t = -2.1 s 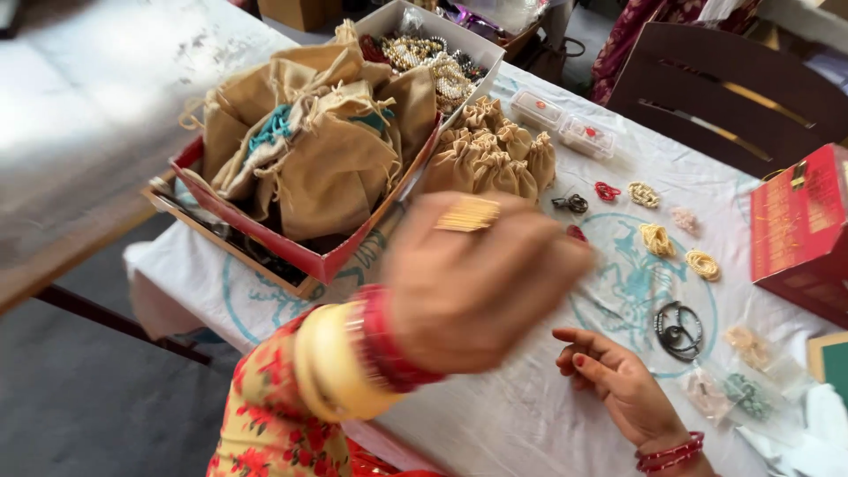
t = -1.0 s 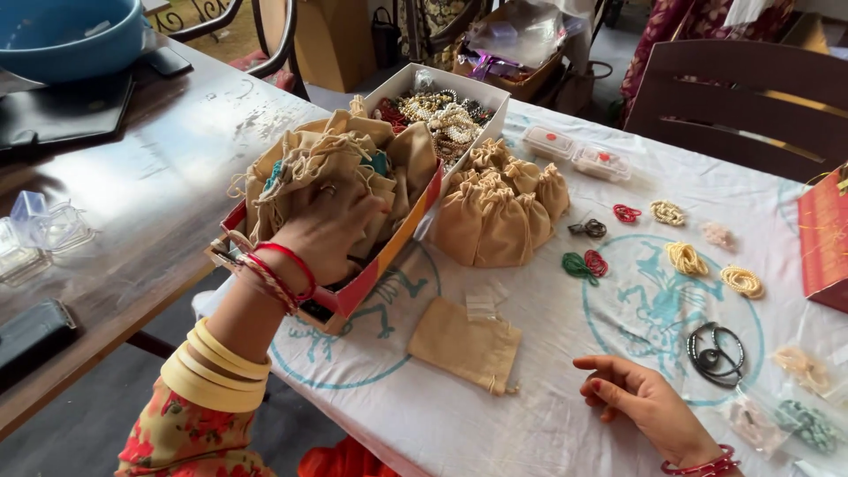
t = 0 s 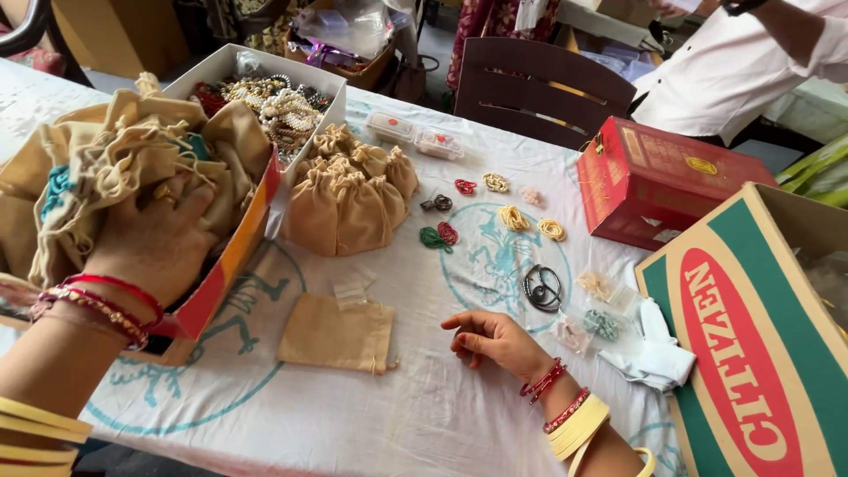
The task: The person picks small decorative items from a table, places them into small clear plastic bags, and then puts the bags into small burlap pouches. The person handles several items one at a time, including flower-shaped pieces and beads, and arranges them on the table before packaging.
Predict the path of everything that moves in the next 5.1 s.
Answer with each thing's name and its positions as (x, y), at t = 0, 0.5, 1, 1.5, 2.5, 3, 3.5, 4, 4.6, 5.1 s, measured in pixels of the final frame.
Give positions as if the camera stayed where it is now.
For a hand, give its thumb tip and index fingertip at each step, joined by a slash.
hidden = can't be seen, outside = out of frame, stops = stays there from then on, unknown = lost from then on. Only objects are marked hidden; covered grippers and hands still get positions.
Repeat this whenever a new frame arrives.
small clear plastic bag: hidden (219, 209) (214, 187) (214, 180) (454, 307) (464, 289) (519, 260) (492, 298) (478, 307) (474, 309)
left hand: (198, 245)/(199, 245) (200, 232)/(189, 232) (190, 198)/(190, 201) (183, 181)/(199, 188) outside unknown
right hand: (459, 337)/(445, 326) (467, 331)/(450, 321) (465, 328)/(450, 320) (463, 325)/(448, 316) (479, 311)/(479, 288) (473, 297)/(477, 293) (512, 280)/(517, 276) (494, 301)/(508, 298) (486, 304)/(493, 287) (476, 320)/(487, 308)

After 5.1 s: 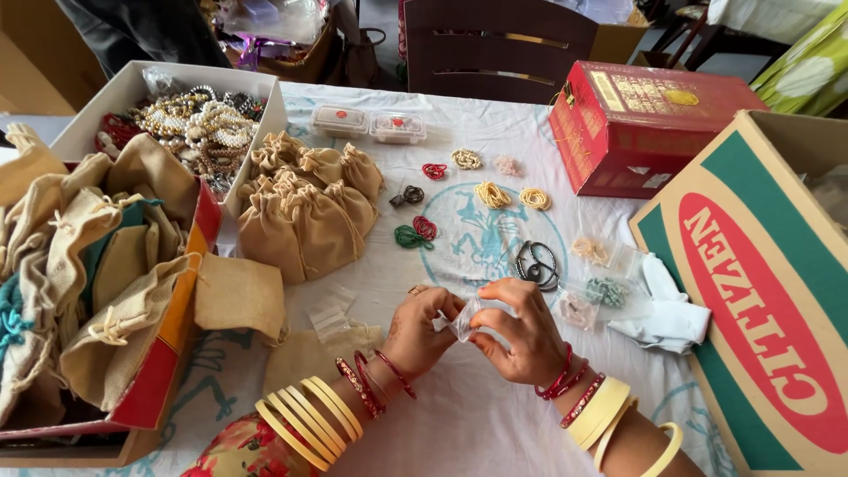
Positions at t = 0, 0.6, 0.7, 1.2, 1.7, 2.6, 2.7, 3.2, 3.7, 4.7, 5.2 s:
small clear plastic bag: (466, 319) (460, 333) (454, 330) (435, 311) (448, 305) (451, 313) (444, 316) (462, 309) (470, 312) (581, 256) (567, 264)
green bead strand: (408, 237) (408, 237) (408, 237) (408, 237) (468, 256) (451, 316) (443, 322) (462, 313) (464, 326) (579, 257) (562, 266)
left hand: (468, 328)/(451, 318) (473, 338)/(476, 317) (473, 335)/(474, 316) (450, 319)/(447, 293) (464, 316)/(460, 291) (475, 325)/(472, 296) (474, 330)/(472, 291) (475, 327)/(481, 309) (473, 314)/(483, 309) (448, 321)/(449, 295) (448, 326)/(445, 309)
right hand: (470, 333)/(479, 319) (484, 341)/(469, 335) (482, 340)/(466, 329) (430, 247)/(405, 217) (477, 260)/(467, 239) (463, 326)/(451, 307) (457, 324)/(452, 310) (478, 309)/(474, 299) (493, 298)/(490, 280) (606, 247)/(611, 237) (490, 294)/(484, 280)

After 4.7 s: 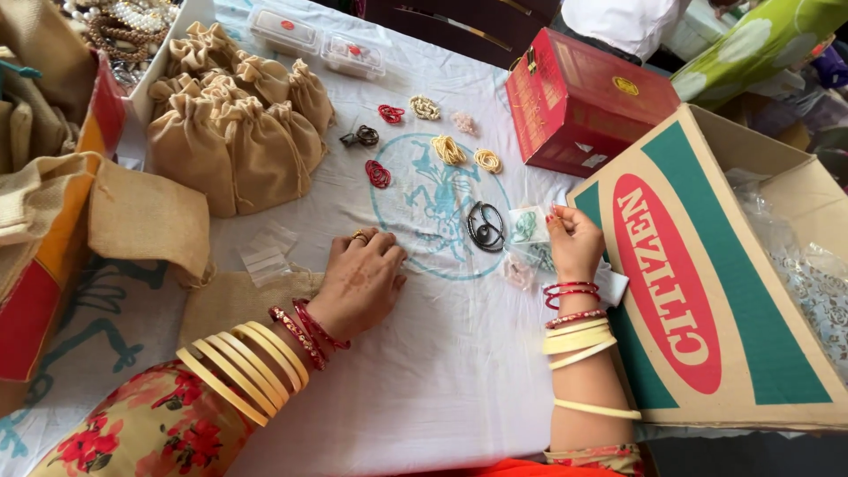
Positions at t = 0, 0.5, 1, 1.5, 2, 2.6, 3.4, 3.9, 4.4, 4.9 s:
small clear plastic bag: hidden hidden (403, 259) (406, 255) (413, 262) (418, 260) (414, 271) stops
left hand: (399, 278)/(402, 251) (397, 284)/(395, 265) (375, 287)/(396, 255) (387, 285)/(409, 238) (402, 267)/(403, 254) (415, 266)/(404, 262) (424, 280)/(416, 278) (419, 287)/(402, 279) (418, 286)/(413, 276) (423, 287)/(401, 281)
right hand: (550, 218)/(555, 209) (447, 254)/(444, 239) (414, 281)/(412, 268) (410, 287)/(412, 276) (428, 263)/(426, 263) (429, 262)/(433, 241) (426, 267)/(437, 261) (426, 278)/(430, 267) stops

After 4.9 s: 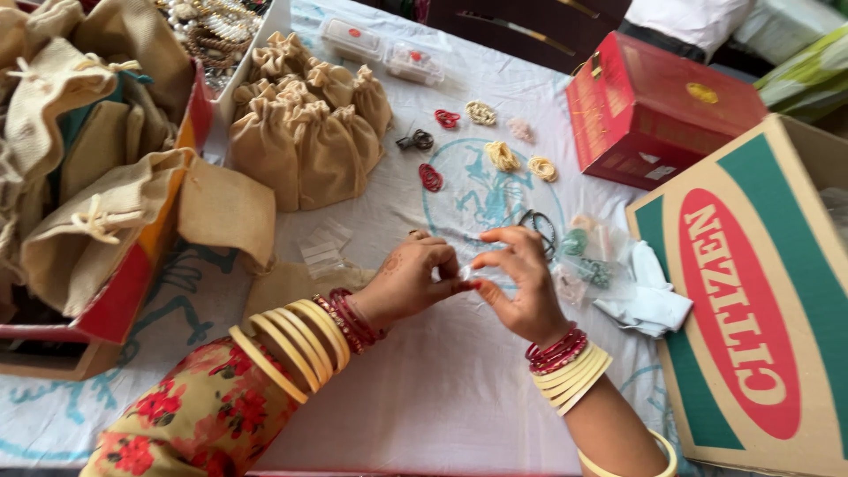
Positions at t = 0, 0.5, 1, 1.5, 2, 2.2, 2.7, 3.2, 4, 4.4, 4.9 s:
small clear plastic bag: (465, 273) (468, 265) (471, 257) (474, 248) (468, 253) (473, 244) (462, 245) (479, 262) (473, 258) (466, 253) (483, 243)
left hand: (468, 287)/(446, 280) (459, 300)/(459, 279) (465, 310)/(467, 285) (467, 263)/(473, 229) (469, 260)/(459, 249) (462, 248)/(460, 238) (472, 263)/(473, 226) (473, 267)/(481, 249) (456, 248)/(467, 239) (446, 242)/(458, 236) (451, 232)/(447, 206)
right hand: (474, 279)/(478, 267) (458, 301)/(457, 287) (444, 319)/(453, 303) (572, 237)/(484, 234) (574, 235)/(484, 237) (560, 241)/(475, 239) (543, 241)/(465, 241) (521, 247)/(459, 252) (549, 245)/(476, 246) (547, 245)/(481, 247) (487, 261)/(480, 244)

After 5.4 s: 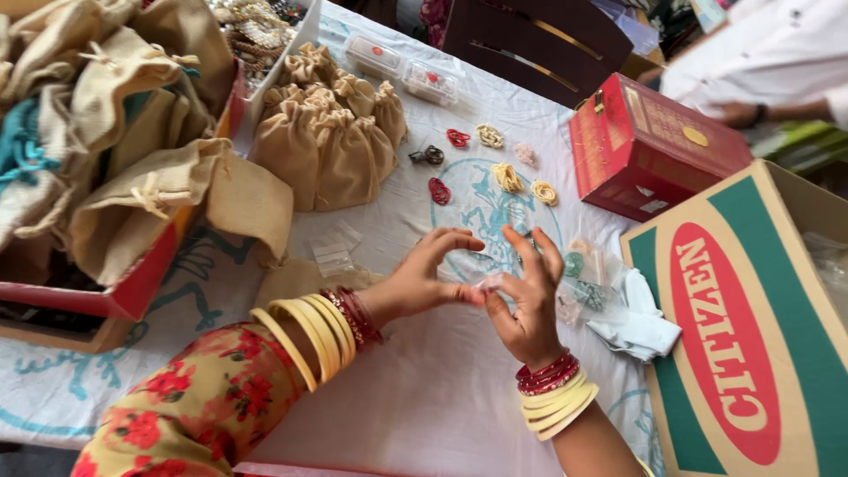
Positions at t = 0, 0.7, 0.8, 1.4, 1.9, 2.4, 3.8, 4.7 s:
small clear plastic bag: (486, 284) (452, 306) (455, 297) (461, 296) (460, 289) (451, 299) (458, 301) (468, 296)
cream bead strand: (543, 192) (543, 192) (543, 192) (534, 198) (515, 248) (462, 304) (457, 300) (467, 296)
left hand: (478, 294)/(478, 243) (473, 332)/(476, 299) (475, 327)/(475, 297) (484, 325)/(479, 297) (484, 321)/(482, 291) (479, 328)/(480, 299) (477, 332)/(494, 291) (475, 324)/(498, 272)
right hand: (485, 289)/(482, 286) (475, 305)/(466, 309) (495, 286)/(486, 283) (536, 205)/(537, 186) (516, 247)/(514, 231) (470, 310)/(473, 294) (469, 304)/(474, 299) (483, 310)/(482, 295)

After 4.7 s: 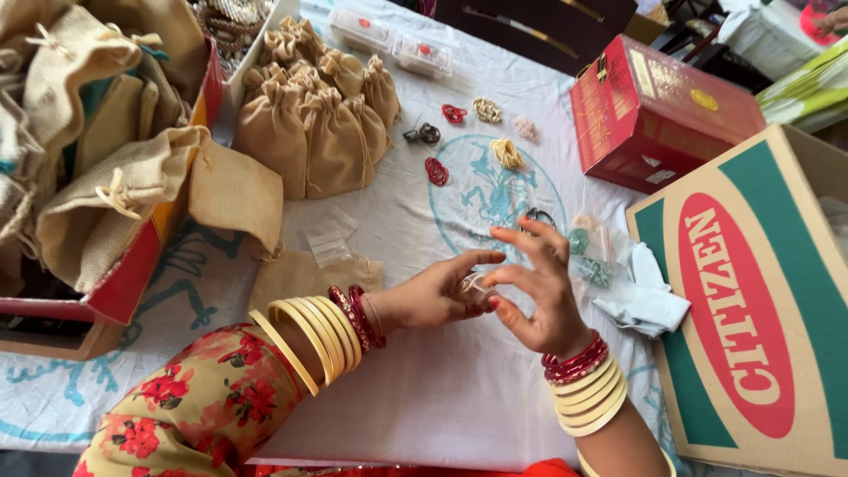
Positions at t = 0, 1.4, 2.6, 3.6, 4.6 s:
small clear plastic bag: (474, 288) (477, 279) (606, 230) (574, 221) (574, 221)
cream bead strand: (473, 286) (475, 280) (598, 230) (569, 218) (569, 218)
flat burlap pouch: (307, 278) (307, 278) (307, 278) (326, 318) (415, 319)
left hand: (481, 312)/(504, 258) (479, 302)/(492, 252) (475, 299)/(480, 284) (392, 156)/(394, 144) (432, 279)/(463, 259)
right hand: (490, 300)/(489, 284) (492, 282)/(491, 273) (625, 235)/(635, 220) (377, 387)/(344, 361) (555, 282)/(561, 262)

